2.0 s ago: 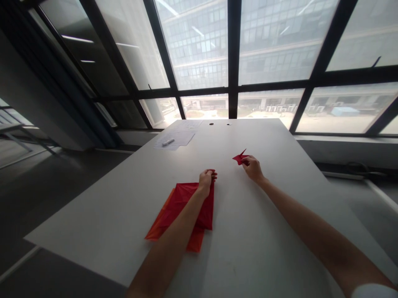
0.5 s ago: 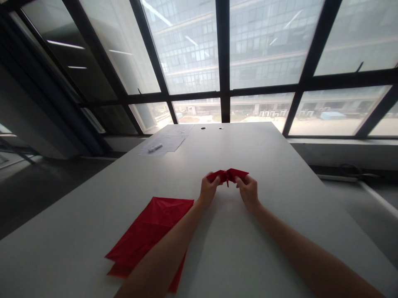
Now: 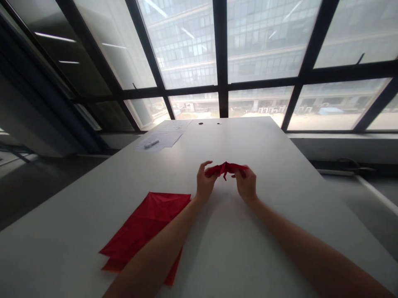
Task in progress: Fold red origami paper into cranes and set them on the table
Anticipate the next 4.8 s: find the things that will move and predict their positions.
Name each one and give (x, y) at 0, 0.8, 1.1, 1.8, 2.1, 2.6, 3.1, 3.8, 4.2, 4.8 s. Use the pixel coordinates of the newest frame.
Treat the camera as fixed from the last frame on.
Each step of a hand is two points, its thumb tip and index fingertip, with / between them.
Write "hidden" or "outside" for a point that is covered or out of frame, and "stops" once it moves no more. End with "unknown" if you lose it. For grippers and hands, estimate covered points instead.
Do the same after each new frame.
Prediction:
red origami paper (crane / unfolded sheet): (226, 169) (227, 174) (230, 172) (225, 172) (223, 172) (229, 178) (229, 174) (222, 184) (224, 173) (227, 173)
left hand: (221, 171)/(213, 163) (222, 171)/(222, 167) (220, 169)/(220, 166) (220, 169)/(219, 168) (218, 169)/(217, 164) (226, 174)/(227, 170) (221, 170)/(223, 165) (213, 166)/(211, 159) (223, 170)/(225, 173) (226, 173)/(218, 163)
right hand: (236, 168)/(234, 167) (240, 169)/(232, 164) (232, 170)/(230, 168) (236, 168)/(228, 169) (230, 171)/(230, 169) (249, 157)/(251, 154) (230, 169)/(229, 167) (222, 180)/(222, 181) (227, 171)/(225, 172) (230, 170)/(229, 172)

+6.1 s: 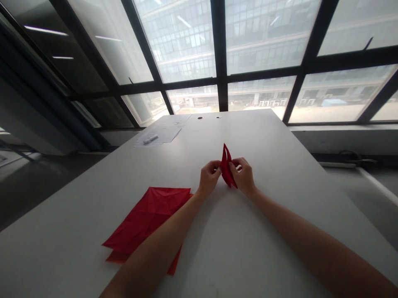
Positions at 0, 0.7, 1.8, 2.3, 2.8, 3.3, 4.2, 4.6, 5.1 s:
red origami paper (crane / unfolded sheet): (228, 169) (229, 168) (237, 170) (226, 171) (223, 170) (227, 172) (232, 170) (229, 168) (225, 170)
left hand: (223, 167)/(223, 164) (225, 167)/(222, 165) (228, 176)/(233, 169) (225, 165)/(224, 163) (218, 162)/(217, 161) (223, 166)/(222, 166) (222, 166)/(224, 161) (222, 165)/(221, 159) (219, 163)/(219, 163)
right hand: (231, 163)/(231, 165) (238, 160)/(236, 163) (242, 158)/(243, 159) (230, 168)/(227, 164) (228, 171)/(219, 162) (230, 162)/(227, 162) (239, 158)/(236, 160) (237, 161)/(233, 156) (231, 167)/(224, 163)

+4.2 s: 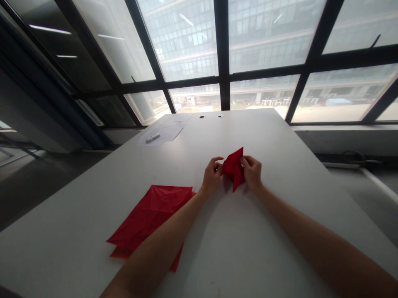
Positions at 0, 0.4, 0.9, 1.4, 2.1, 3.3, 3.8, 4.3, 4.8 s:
red origami paper (crane / unfolded sheet): (234, 169) (231, 167) (227, 169) (226, 168) (231, 167) (235, 186) (241, 189) (243, 191) (240, 192)
left hand: (224, 165)/(225, 160) (224, 164)/(223, 158) (221, 162)/(220, 162) (216, 160)/(216, 162) (213, 164)/(213, 166) (245, 197)/(241, 176) (231, 190)/(226, 173) (237, 206)/(234, 184) (194, 193)/(202, 181)
right hand: (241, 157)/(238, 159) (239, 160)/(235, 155) (233, 166)/(226, 162) (237, 163)/(232, 161) (247, 155)/(243, 157) (240, 178)/(234, 168) (247, 180)/(248, 167) (250, 185)/(252, 170) (253, 193)/(248, 180)

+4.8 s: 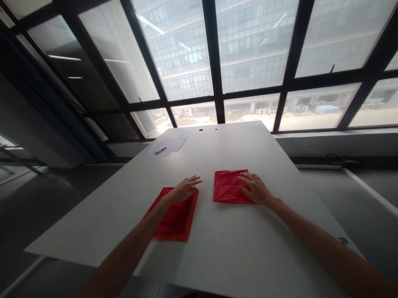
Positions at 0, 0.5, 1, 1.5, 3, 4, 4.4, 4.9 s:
left hand: (199, 189)/(204, 180) (203, 185)/(204, 175) (229, 189)/(227, 177) (224, 183)/(223, 173) (226, 186)/(223, 175) (228, 190)/(224, 175) (226, 186)/(220, 173) (230, 191)/(228, 177)
right hand: (242, 186)/(238, 177) (236, 192)/(231, 185) (242, 187)/(238, 180) unknown

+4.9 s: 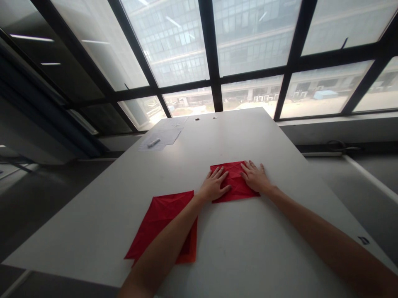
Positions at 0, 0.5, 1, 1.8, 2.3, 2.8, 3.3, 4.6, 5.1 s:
left hand: (231, 187)/(229, 172) (228, 182)/(230, 171) (226, 179)/(228, 175) (224, 178)/(224, 179) (223, 175)/(224, 177) (226, 183)/(230, 173) (225, 182)/(228, 172) (230, 184)/(222, 175) (227, 184)/(224, 177)
right hand: (241, 173)/(240, 164) (235, 181)/(231, 169) (238, 179)/(233, 174) (245, 170)/(242, 172) (237, 174)/(235, 169) (237, 182)/(231, 174) (238, 183)/(232, 172) (241, 179)/(242, 179) (242, 181)/(243, 184)

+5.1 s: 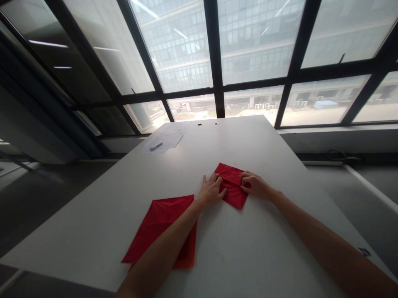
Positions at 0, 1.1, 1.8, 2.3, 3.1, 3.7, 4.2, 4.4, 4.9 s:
left hand: (227, 190)/(225, 182) (225, 188)/(226, 181) (223, 181)/(224, 182) (222, 179)/(223, 179) (222, 183)/(224, 183) (227, 186)/(226, 189) (227, 189)/(232, 183) (225, 187)/(228, 182) (219, 180)/(223, 180)
right hand: (242, 187)/(244, 189) (239, 184)/(237, 182) (240, 177)/(238, 179) (245, 172)/(243, 170) (245, 178)/(241, 179) (240, 181)/(236, 186) (237, 185)/(234, 181) (235, 191)/(233, 184) (239, 184)/(239, 186)

